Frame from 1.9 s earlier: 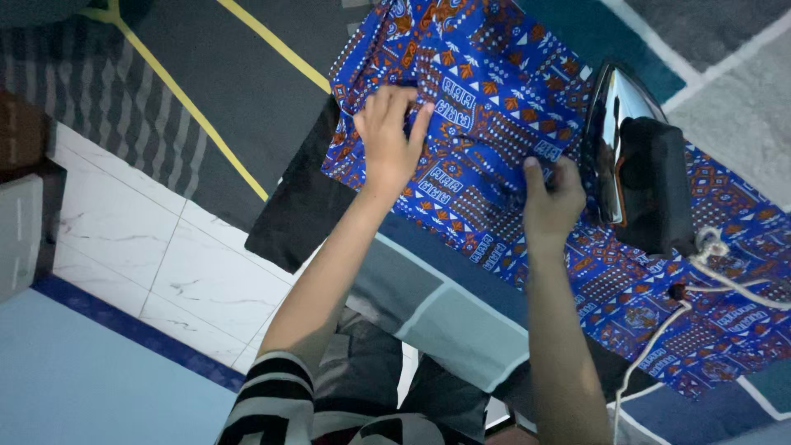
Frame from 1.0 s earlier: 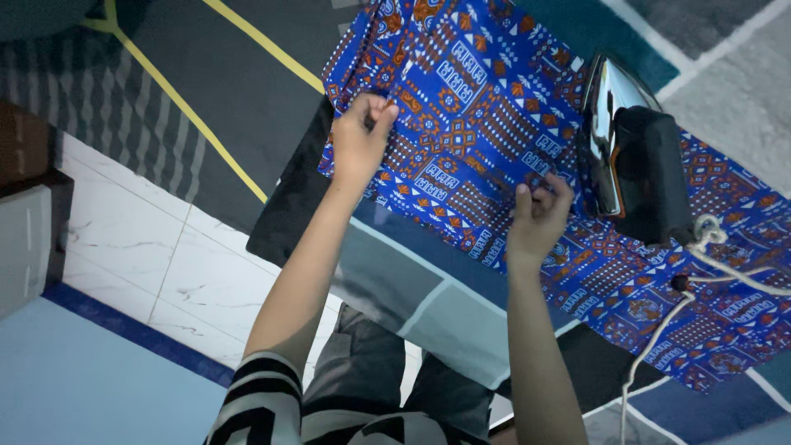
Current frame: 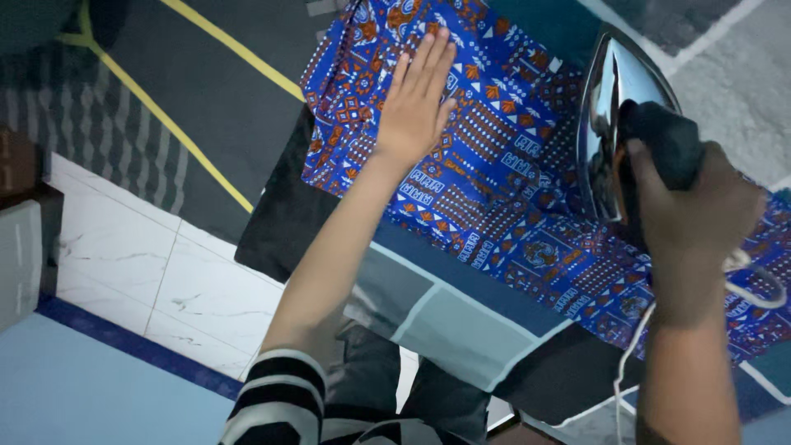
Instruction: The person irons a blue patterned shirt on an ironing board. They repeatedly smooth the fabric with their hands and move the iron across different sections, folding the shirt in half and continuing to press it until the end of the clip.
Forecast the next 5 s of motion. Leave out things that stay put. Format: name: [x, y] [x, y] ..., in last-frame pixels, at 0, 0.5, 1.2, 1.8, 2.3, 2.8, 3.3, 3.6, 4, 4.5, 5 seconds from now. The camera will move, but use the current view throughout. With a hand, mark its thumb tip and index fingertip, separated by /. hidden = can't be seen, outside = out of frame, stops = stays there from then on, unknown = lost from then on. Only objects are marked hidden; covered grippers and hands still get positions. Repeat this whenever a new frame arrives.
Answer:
black and chrome iron: [637, 142] [615, 156] [688, 288] [664, 239] [645, 231] [689, 245] [605, 293] [589, 276] [660, 344] outside outside
left hand: [456, 98]/[452, 42] [445, 104]/[442, 52] [513, 221]/[533, 205] [533, 206]/[549, 199] [535, 206]/[539, 199] [526, 200]/[537, 191] [538, 206]/[543, 203] [534, 206]/[546, 202] [537, 245]/[568, 234] [666, 329]/[685, 326] [738, 345]/[757, 343]
right hand: [639, 163]/[681, 171] [607, 167]/[653, 172] [685, 309]/[723, 320] [646, 266]/[673, 244] [626, 254]/[657, 225] [667, 265]/[705, 245] [590, 315]/[616, 309] [579, 295]/[607, 285] [667, 358]/[688, 375] outside outside

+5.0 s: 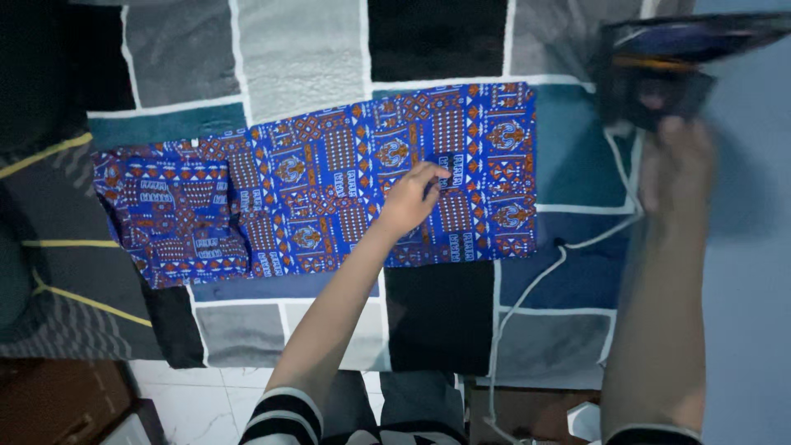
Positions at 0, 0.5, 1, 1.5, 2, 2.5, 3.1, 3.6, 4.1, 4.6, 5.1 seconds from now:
blue patterned shirt: [331, 192] [331, 192] [331, 192] [331, 192] [331, 192] [329, 188] [326, 189] [294, 188] [325, 153] [331, 147] [336, 148]
black and chrome iron: [667, 68] [652, 73] [645, 47] [653, 53] [645, 54] [645, 54] [645, 54] hidden hidden hidden hidden
left hand: [437, 187]/[445, 175] [441, 184]/[451, 177] [439, 185]/[448, 179] [438, 188]/[448, 180] [433, 196]/[437, 157] [457, 219]/[460, 169] [489, 186]/[488, 158] [321, 209]/[334, 181] [211, 187]/[228, 171] [199, 182]/[205, 171] [204, 180]/[192, 174]
right hand: [673, 128]/[665, 120] [629, 121]/[634, 107] [639, 93]/[662, 84] [649, 81]/[677, 75] [580, 153]/[603, 143] [511, 175]/[516, 170] [498, 191]/[500, 165] [336, 233]/[335, 204] [226, 211]/[227, 181] [214, 216]/[204, 204] [245, 201]/[235, 189]

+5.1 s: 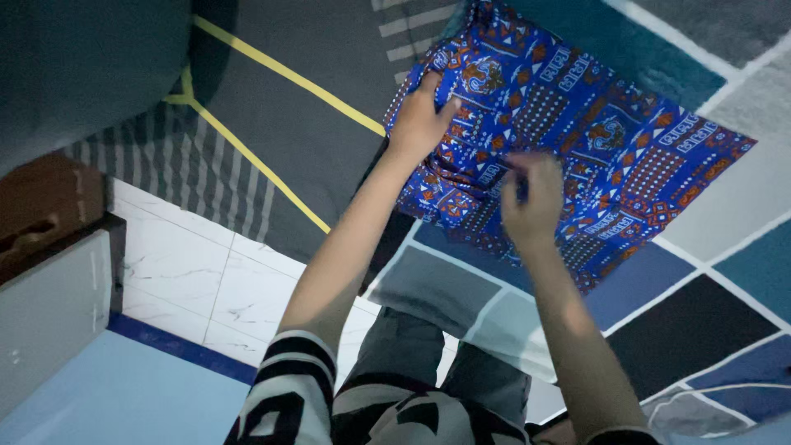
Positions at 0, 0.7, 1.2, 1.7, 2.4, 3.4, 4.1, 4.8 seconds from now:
blue patterned shirt: [556, 146] [548, 140] [553, 147] [559, 147] [550, 136] [546, 146] [645, 136] [641, 197]
left hand: [458, 103]/[439, 78] [410, 139]/[404, 120] [446, 157]/[453, 132] [455, 167]/[453, 161] [446, 120]/[442, 118] [492, 175]/[505, 136] [574, 120]/[591, 105] [499, 245]/[504, 232]
right hand: [508, 175]/[514, 158] [459, 192]/[455, 182] [469, 134]/[472, 122] [464, 146]/[465, 143] [495, 169]/[513, 156] [619, 228]/[621, 213] [735, 212]/[740, 195] [579, 305]/[562, 280]

